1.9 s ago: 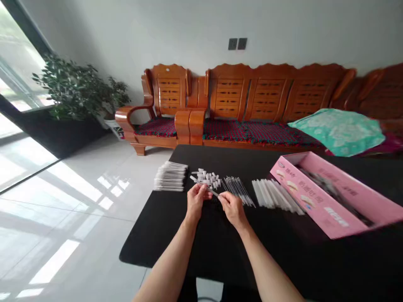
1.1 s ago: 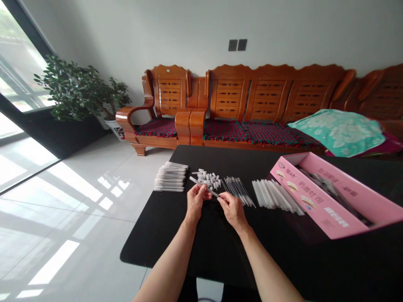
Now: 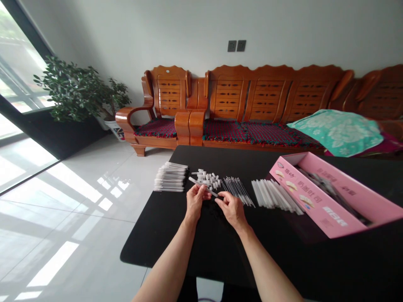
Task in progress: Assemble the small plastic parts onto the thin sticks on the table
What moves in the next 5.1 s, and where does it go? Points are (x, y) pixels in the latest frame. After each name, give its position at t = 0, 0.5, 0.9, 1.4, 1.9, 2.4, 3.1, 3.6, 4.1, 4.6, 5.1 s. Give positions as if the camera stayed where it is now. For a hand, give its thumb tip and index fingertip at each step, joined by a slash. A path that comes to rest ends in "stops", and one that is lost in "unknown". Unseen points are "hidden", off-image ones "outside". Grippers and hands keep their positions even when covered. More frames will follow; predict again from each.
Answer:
translucent white pen barrel: (203, 187) (204, 187) (203, 187) (194, 185) (196, 186) (202, 187) (200, 185) (210, 190) (213, 193) stops
thin pen refill: hidden hidden hidden (226, 189) (220, 197) (217, 194) (249, 193) hidden hidden hidden hidden
left hand: (206, 185)/(206, 190) (207, 185)/(207, 190) (207, 185)/(206, 190) (199, 183)/(199, 187) (201, 183)/(200, 187) (206, 185)/(206, 187) (202, 185)/(204, 185) (200, 183)/(203, 179) (200, 183)/(203, 184) stops
right hand: (217, 197)/(217, 197) (218, 197)/(217, 199) (218, 198)/(218, 199) (230, 195)/(230, 196) (227, 199)/(227, 201) (223, 196)/(220, 194) (253, 195)/(252, 195) (219, 198)/(221, 207) (224, 196)/(221, 205) (223, 196)/(218, 204) (222, 195)/(218, 203)

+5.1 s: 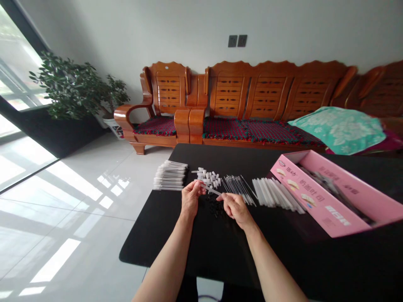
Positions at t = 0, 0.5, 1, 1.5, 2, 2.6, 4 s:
translucent white pen barrel: (213, 191) (213, 192) (213, 192) (214, 193) (214, 194) (214, 195) (284, 189)
right hand: (223, 194)/(218, 202) (222, 195)/(218, 200) (219, 197)/(219, 205) (223, 196)/(219, 204) (219, 197)/(217, 204) (216, 198)/(215, 204) (282, 191)/(283, 188)

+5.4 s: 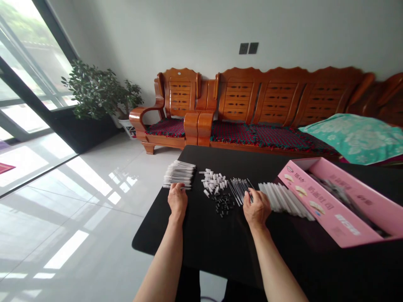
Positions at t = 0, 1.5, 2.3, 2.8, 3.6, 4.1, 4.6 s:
translucent white pen barrel: (177, 187) (206, 185) (209, 186) (209, 185) (209, 186) (209, 186) (206, 185)
left hand: (183, 189)/(185, 187) (209, 184)/(210, 184) (211, 184)/(211, 185) (211, 185)/(211, 185) (211, 184)/(211, 185) (211, 184)/(211, 185) (208, 183)/(208, 184)
right hand: (247, 191)/(248, 189) (227, 195)/(223, 194) (225, 197)/(224, 198) stops

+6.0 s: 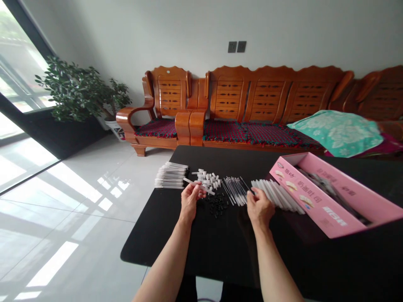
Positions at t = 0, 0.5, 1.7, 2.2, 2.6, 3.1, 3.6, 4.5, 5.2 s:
translucent white pen barrel: (197, 186) (209, 194) (211, 197) (211, 197) (213, 196) (211, 198) (213, 198) (258, 194) (284, 192)
right hand: (249, 192)/(250, 189) (218, 199)/(218, 208) (215, 200)/(215, 208) (216, 201)/(216, 210) (218, 198)/(212, 205) (214, 201)/(215, 210) (214, 201)/(215, 210) (255, 192)/(254, 191) (276, 193)/(277, 190)

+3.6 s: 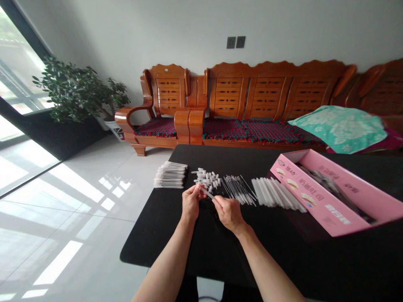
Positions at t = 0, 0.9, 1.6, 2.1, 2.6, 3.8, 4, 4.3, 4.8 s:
translucent white pen barrel: (213, 197) (258, 193) (285, 189) (282, 189) hidden hidden hidden hidden hidden
translucent white pen barrel: hidden hidden hidden hidden (168, 186) (167, 193) (162, 198) (169, 184) (204, 177)
left hand: (200, 183)/(203, 185) (199, 186)/(198, 185) (199, 186)/(198, 184) (197, 186)/(196, 183) (196, 190)/(197, 182) (177, 197)/(176, 191) (172, 202)/(169, 192) (179, 191)/(167, 179) (210, 187)/(203, 174)
right hand: (214, 200)/(214, 209) (255, 190)/(255, 190) (277, 191)/(278, 188) (274, 192)/(273, 188) (258, 190)/(256, 186) (256, 190)/(255, 186) (256, 190)/(255, 186) (255, 189)/(253, 185) (224, 193)/(220, 191)

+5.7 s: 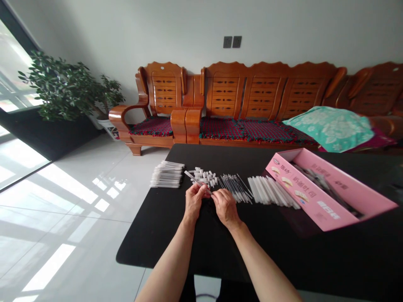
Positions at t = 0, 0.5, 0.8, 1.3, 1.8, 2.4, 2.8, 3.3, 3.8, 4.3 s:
translucent white pen barrel: (197, 183) (197, 182) (197, 182) (198, 183) (197, 183) (199, 182) (199, 182) (195, 182) (183, 181) (197, 183)
left hand: (206, 186)/(207, 188) (206, 185)/(207, 188) (206, 185)/(207, 188) (207, 186)/(207, 189) (206, 185)/(207, 189) (207, 185)/(208, 189) (207, 185)/(208, 189) (204, 184)/(205, 188) (193, 182)/(194, 184) (211, 190)/(206, 186)

